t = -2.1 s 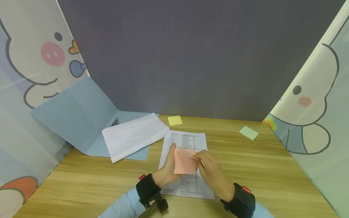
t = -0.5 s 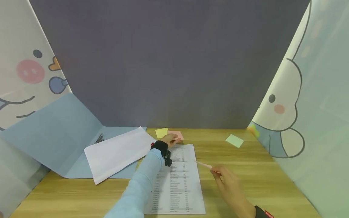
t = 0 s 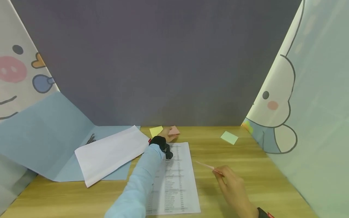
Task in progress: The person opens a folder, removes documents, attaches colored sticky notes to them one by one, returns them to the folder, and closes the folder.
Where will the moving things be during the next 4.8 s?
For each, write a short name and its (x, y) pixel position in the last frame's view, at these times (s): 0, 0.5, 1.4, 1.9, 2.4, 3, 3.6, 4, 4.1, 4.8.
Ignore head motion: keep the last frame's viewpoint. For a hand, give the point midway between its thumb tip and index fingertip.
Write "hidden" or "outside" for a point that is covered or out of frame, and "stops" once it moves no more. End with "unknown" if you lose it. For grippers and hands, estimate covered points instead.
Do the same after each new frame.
single pink sticky note: (206, 166) (202, 167) (185, 172) (177, 181) (172, 187) (171, 174) (180, 155) stops
left hand: (172, 129) (178, 133) (175, 169) (167, 175) (162, 180) (160, 169) (170, 151) stops
right hand: (216, 177) (213, 174) (194, 178) (188, 176) (182, 181) (179, 167) (188, 151) stops

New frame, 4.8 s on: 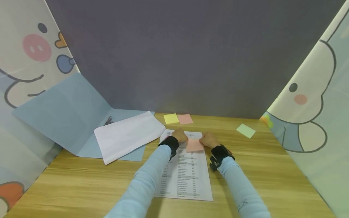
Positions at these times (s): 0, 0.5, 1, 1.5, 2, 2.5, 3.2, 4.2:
right hand: (203, 144) (203, 144) (202, 143) (203, 143) (202, 143) (195, 141) (201, 144) (198, 144)

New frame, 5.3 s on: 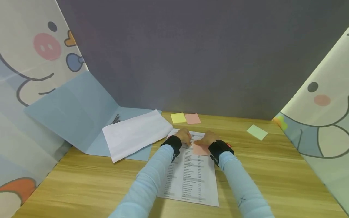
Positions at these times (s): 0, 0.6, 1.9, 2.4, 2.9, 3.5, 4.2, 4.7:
left hand: (190, 145) (190, 144) (191, 144) (190, 145) (190, 145) (190, 145) (191, 143) (186, 161)
right hand: (200, 145) (208, 145) (205, 146) (203, 143) (210, 147) (212, 148) (231, 140) (264, 133)

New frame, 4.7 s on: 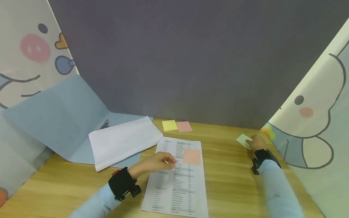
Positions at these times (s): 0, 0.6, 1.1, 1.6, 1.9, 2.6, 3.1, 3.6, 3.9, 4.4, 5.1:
green sticky note pad: (244, 141) (244, 141) (245, 146) (235, 141) (211, 150) (183, 176) (183, 181) (181, 179) (178, 174) stops
left hand: (174, 168) (172, 193) (171, 197) (176, 191) (178, 174) (183, 161) (186, 163) (183, 161) (183, 157) stops
right hand: (253, 142) (251, 148) (257, 147) (244, 139) (219, 144) (187, 168) (189, 169) (183, 170) (175, 182) (172, 186) (177, 184)

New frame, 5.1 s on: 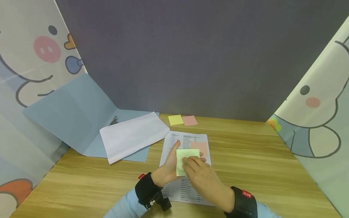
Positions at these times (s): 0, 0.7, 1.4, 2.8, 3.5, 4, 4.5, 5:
green sticky note pad: (187, 162) (191, 160) (188, 153) stops
single green sticky note: hidden hidden (189, 146) (190, 140) (194, 140) (196, 139) (199, 139) (204, 139)
left hand: (191, 149) (194, 147) (192, 140) (187, 137) (188, 136) (188, 138) (189, 139) (191, 140)
right hand: (186, 173) (190, 168) (188, 154) (192, 149) (197, 146) (199, 145) (203, 144) (209, 144)

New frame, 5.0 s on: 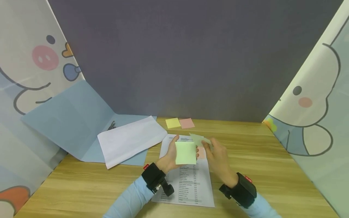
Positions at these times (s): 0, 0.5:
green sticky note pad: (186, 153) (188, 144)
single green sticky note: (199, 140) (208, 139)
left hand: (187, 142) (186, 135)
right hand: (205, 146) (213, 145)

